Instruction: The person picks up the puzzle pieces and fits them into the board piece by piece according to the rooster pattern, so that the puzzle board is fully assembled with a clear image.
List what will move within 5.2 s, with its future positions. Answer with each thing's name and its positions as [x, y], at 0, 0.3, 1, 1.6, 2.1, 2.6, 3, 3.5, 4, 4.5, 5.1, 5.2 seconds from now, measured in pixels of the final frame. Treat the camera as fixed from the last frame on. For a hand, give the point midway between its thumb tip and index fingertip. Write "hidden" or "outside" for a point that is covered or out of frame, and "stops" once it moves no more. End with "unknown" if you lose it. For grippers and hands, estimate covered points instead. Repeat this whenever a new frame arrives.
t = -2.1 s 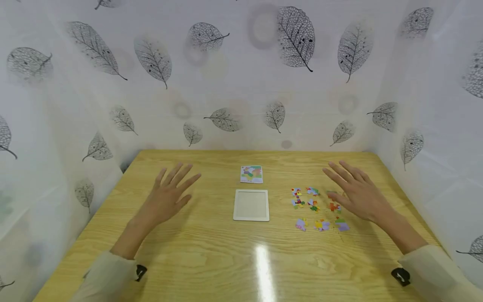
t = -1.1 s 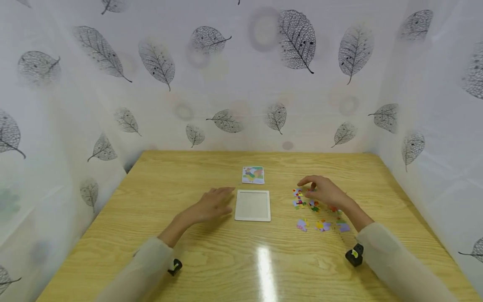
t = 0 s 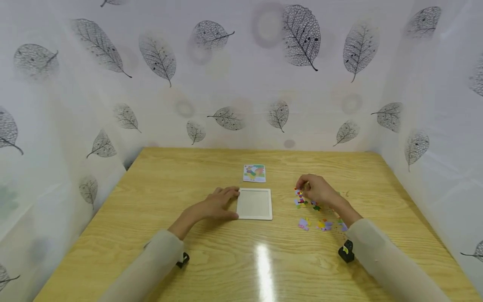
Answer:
purple, red and yellow puzzle piece: [298, 192] [289, 189] [256, 199] [247, 197] stops
light blue and lavender puzzle piece: [315, 191] [315, 191] [315, 191] [315, 191] [315, 191] [315, 191] [315, 191] [315, 191] [315, 191] [314, 191] [299, 189] [294, 189]
right hand: [301, 192] [291, 189] [257, 199] [249, 198] [246, 195] [250, 192] [270, 185] [301, 181] [313, 190] [313, 192] [299, 191] [294, 191]

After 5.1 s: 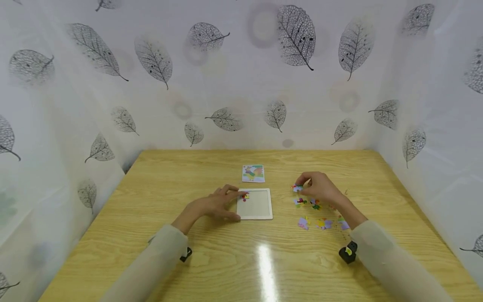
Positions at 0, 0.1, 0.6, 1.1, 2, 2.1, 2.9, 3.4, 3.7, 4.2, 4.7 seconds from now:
light blue and lavender puzzle piece: [297, 189] [293, 189] [268, 192] [257, 194] stops
right hand: [298, 190] [293, 190] [269, 192] [259, 194] [254, 197] [254, 197] [254, 197] [254, 197] [254, 197] [269, 188] [298, 180]

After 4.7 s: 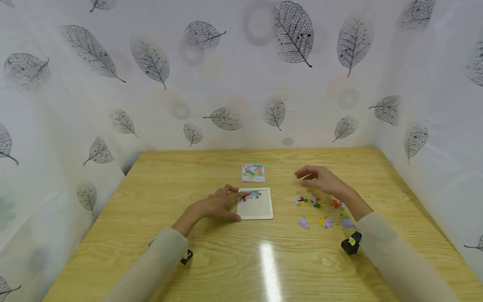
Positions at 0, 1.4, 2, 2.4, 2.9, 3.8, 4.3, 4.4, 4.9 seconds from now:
green and red puzzle piece: hidden [334, 191] [313, 189] [293, 189] [273, 194] [263, 195] stops
right hand: [298, 179] [333, 191] [312, 187] [292, 188] [272, 194] [262, 196] [261, 195] [261, 196] [267, 191]

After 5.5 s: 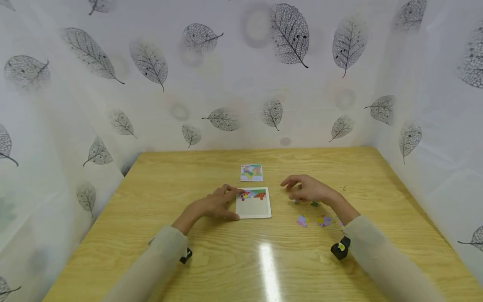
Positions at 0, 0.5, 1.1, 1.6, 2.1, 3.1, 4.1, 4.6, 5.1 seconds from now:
blue, maroon and yellow puzzle piece: [299, 199] [299, 199] [295, 201] [283, 200] [265, 203] [246, 204] stops
right hand: [286, 192] [299, 201] [297, 202] [284, 200] [265, 202] [247, 203] [245, 203] [246, 202] [256, 193]

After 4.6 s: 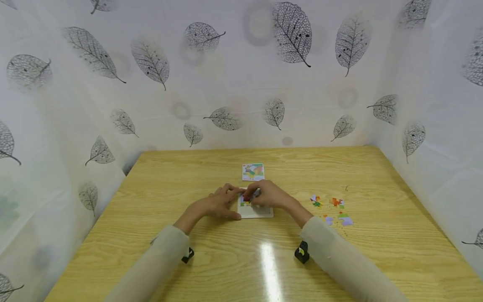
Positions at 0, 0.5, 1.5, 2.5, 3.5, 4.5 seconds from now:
dark green multicolored puzzle piece: [316, 200] [316, 200] [316, 200] [313, 200] [278, 197] [255, 204]
right hand: [248, 201] [258, 193] [308, 192] [316, 202] [279, 198] [257, 204]

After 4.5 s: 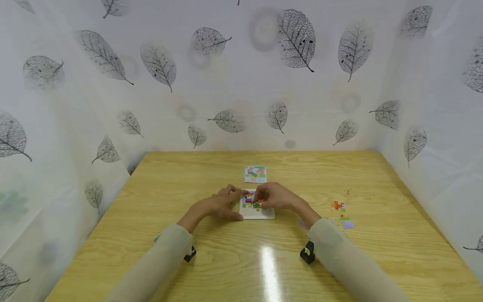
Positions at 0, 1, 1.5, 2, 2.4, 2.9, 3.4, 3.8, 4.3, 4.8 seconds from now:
orange puzzle piece: [339, 206] [339, 206] [339, 206] [339, 206] [339, 206] [339, 206] [339, 206] [339, 205] [327, 201] [300, 200]
right hand: [260, 205] [258, 205] [259, 203] [275, 194] [298, 194] [328, 197] [339, 206] [339, 207] [329, 202] [301, 200]

